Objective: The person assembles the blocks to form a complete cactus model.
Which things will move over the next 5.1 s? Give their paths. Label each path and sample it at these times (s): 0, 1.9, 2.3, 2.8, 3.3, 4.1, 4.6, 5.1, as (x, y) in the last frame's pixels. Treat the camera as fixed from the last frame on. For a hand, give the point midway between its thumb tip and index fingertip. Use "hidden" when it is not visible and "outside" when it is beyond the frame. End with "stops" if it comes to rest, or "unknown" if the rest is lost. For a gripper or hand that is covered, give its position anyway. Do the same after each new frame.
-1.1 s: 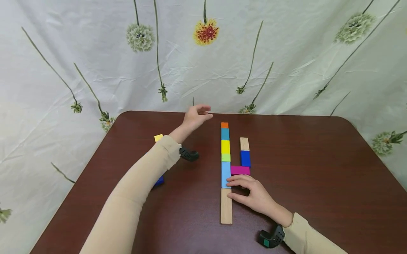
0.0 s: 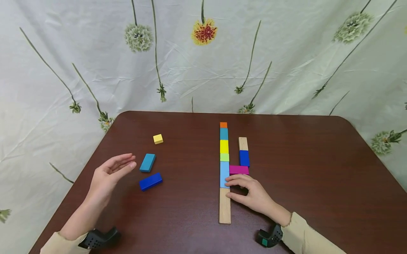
dark blue rectangular block: (151, 181) (177, 153) (192, 141) (203, 137) (208, 140) (210, 144) stops
left hand: (125, 159) (165, 152) (179, 139) (191, 135) (196, 137) (199, 141) stops

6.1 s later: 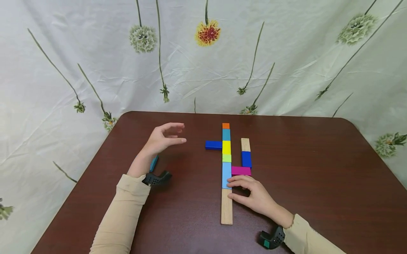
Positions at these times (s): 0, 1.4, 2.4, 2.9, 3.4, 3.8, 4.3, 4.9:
teal rectangular block: (153, 164) (151, 162) (160, 148) (173, 136) (186, 127) (196, 124) (206, 123) (208, 129)
left hand: (177, 133) (146, 159) (154, 147) (167, 134) (179, 126) (190, 122) (199, 121) (202, 126)

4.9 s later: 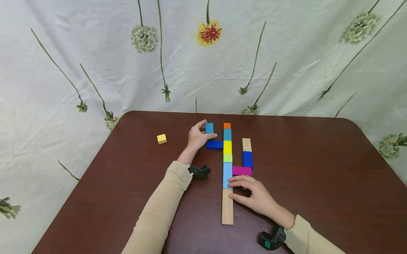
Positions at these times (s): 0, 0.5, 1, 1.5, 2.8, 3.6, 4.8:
left hand: (203, 126) (203, 128) (203, 128) (201, 129) (198, 128) (161, 120) (152, 136)

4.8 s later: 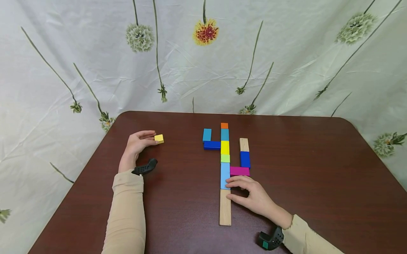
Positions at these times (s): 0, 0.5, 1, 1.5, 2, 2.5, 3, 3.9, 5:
small yellow cube: (159, 139) (161, 138) (171, 132) (182, 121) (201, 116) (208, 121) (207, 124) stops
left hand: (149, 137) (151, 136) (161, 131) (172, 120) (191, 115) (199, 120) (198, 122) stops

